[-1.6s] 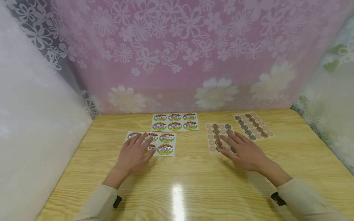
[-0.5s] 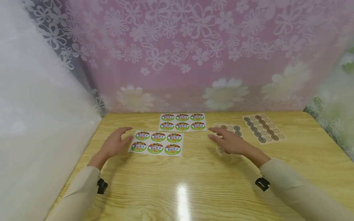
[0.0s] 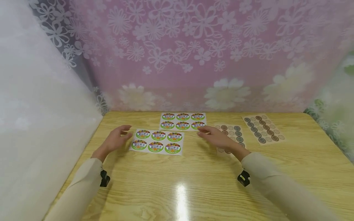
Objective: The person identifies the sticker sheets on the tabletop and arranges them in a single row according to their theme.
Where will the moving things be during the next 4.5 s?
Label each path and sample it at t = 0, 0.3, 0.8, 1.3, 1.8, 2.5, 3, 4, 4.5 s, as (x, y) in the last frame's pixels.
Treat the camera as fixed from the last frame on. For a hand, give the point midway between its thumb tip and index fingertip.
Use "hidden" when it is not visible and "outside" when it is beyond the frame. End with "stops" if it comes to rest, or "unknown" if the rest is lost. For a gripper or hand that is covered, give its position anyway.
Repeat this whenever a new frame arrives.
left hand: (136, 130) (139, 129) (140, 129) (142, 132) (142, 132) (143, 133) (143, 134) (144, 132) (143, 137)
right hand: (202, 130) (195, 130) (186, 132) (184, 134) stops

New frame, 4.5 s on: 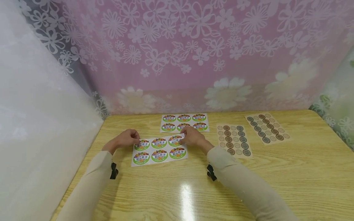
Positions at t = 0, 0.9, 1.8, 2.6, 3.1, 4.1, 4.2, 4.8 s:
white sheet of colorful fruit stickers: (159, 149) (153, 153) (133, 159) (118, 159) (114, 161) (111, 161) stops
left hand: (144, 141) (137, 141) (119, 144) (107, 144) (104, 144) (102, 146) stops
right hand: (183, 138) (182, 139) (163, 146) (148, 148) (143, 150) (140, 150) stops

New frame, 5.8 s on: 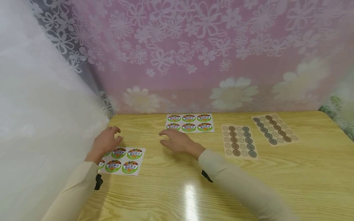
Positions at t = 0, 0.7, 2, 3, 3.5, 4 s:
left hand: (125, 134) (152, 126) (169, 119) (174, 116) (175, 118) (175, 120)
right hand: (163, 138) (191, 127) (212, 117) stops

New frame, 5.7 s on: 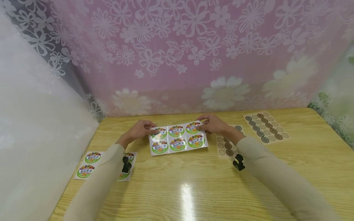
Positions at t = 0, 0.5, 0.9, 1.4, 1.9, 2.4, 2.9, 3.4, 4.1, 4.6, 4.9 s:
white sheet of colorful fruit stickers: (177, 138) (170, 148) (168, 153) (167, 160) (165, 164) (164, 165) stops
left hand: (162, 130) (156, 138) (153, 142) (151, 147) (149, 151) (148, 153) (148, 153) (148, 154) (147, 150) (152, 147) (160, 143)
right hand: (199, 124) (194, 136) (193, 142) (194, 148) (192, 152) (191, 153) (190, 154) (190, 155) (192, 152) (199, 144) (209, 140)

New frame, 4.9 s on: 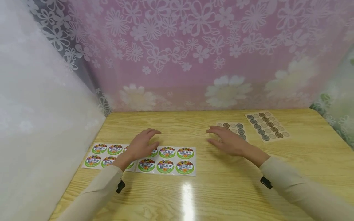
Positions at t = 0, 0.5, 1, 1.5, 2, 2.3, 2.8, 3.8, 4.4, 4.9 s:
left hand: (164, 138) (184, 132) (199, 130) (210, 128) (216, 125) (219, 123) (222, 124) stops
right hand: (211, 136) (229, 131) (241, 130) (243, 127) stops

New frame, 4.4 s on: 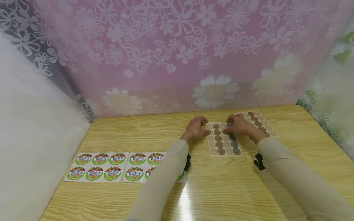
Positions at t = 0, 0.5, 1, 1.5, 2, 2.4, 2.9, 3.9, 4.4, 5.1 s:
kraft sheet of brown and gray round stickers: (223, 139) (222, 140) (222, 141) (220, 142) (221, 145) (213, 154) (206, 163) (203, 167) stops
left hand: (212, 126) (212, 127) (212, 128) (211, 124) (210, 126) (201, 135) (195, 143) (192, 147) stops
right hand: (228, 126) (230, 125) (232, 125) (233, 124) (232, 126) (224, 134) (217, 141) (214, 145) stops

